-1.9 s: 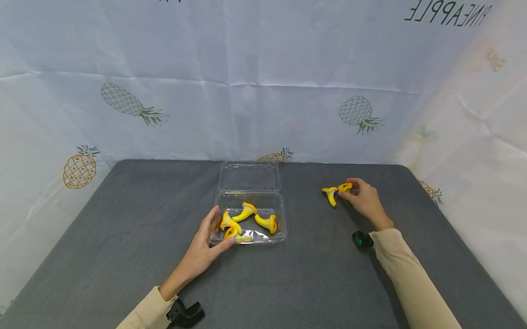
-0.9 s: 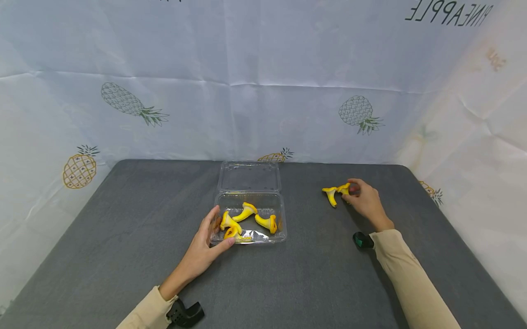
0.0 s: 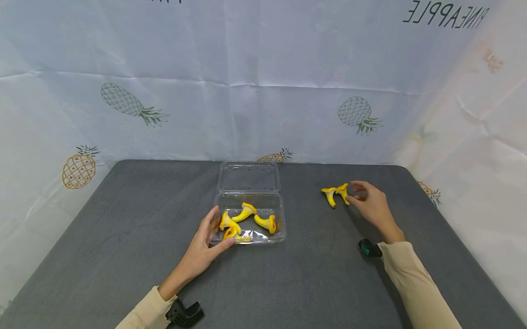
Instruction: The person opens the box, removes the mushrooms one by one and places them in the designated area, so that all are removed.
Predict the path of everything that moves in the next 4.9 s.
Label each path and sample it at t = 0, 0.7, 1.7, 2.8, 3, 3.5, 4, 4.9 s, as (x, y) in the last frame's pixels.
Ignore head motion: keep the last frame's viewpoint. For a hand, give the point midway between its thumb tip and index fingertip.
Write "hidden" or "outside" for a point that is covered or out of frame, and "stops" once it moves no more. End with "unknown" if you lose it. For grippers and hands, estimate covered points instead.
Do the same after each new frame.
right hand: (351, 191) (341, 195) (312, 209) (282, 216) (278, 217) (270, 222) (268, 224) (267, 228)

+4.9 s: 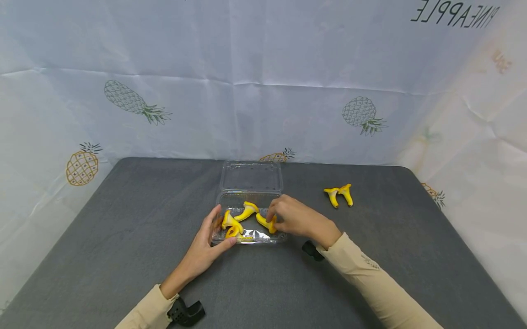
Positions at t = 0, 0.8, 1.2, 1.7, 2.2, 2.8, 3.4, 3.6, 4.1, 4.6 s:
curved yellow chanterelle mushroom: (267, 223) (266, 225) (261, 225) (255, 225) (254, 224) (252, 224) (253, 220) (254, 219) (260, 215) (270, 210)
right hand: (270, 228) (260, 228) (252, 226) (251, 227) (251, 229) (246, 228) (247, 223) (248, 221) (254, 217) (266, 213)

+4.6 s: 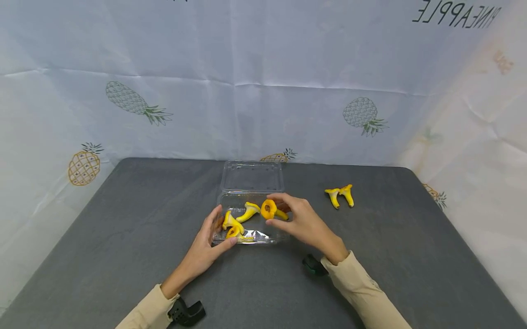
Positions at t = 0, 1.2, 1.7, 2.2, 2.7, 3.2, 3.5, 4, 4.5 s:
curved yellow chanterelle mushroom: (271, 210) (314, 189) (330, 185) (343, 182) (353, 182) (359, 185) (362, 186) (364, 191) (362, 194)
right hand: (266, 213) (311, 189) (329, 182) (341, 180) (351, 180) (360, 183) (366, 186) (368, 191) (369, 193)

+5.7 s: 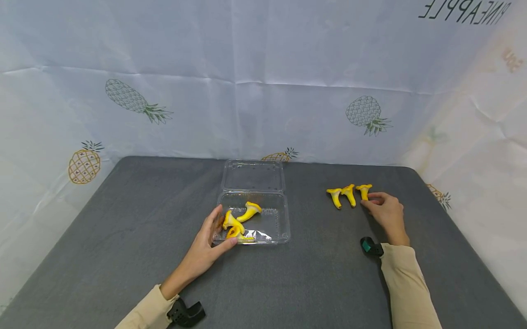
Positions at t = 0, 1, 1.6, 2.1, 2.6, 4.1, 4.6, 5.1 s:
right hand: (368, 200) (366, 201) (368, 198) (362, 192) (349, 190) (295, 206) (282, 214) (267, 222)

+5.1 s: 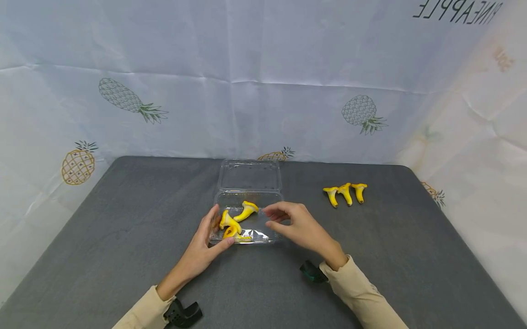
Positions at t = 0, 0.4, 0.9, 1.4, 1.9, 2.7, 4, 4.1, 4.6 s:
wide-capped yellow chanterelle mushroom: (234, 234) (234, 234) (234, 234) (234, 234) (231, 233) (232, 230) (246, 216) (249, 215) (264, 212)
right hand: (264, 222) (251, 225) (239, 230) (231, 233) (230, 233) (231, 231) (243, 218) (246, 217) (262, 213)

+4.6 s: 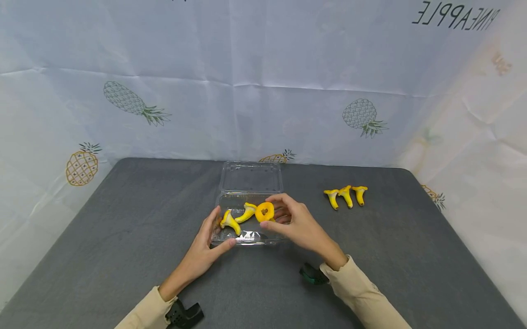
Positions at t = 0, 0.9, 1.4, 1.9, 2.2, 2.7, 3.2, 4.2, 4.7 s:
wide-capped yellow chanterelle mushroom: (265, 213) (291, 214) (303, 215) (312, 213) (319, 212) (326, 213) (331, 214) (337, 217) (338, 217)
right hand: (264, 215) (288, 216) (300, 219) (311, 215) (318, 212) (324, 212) (329, 211) (335, 215) (338, 217)

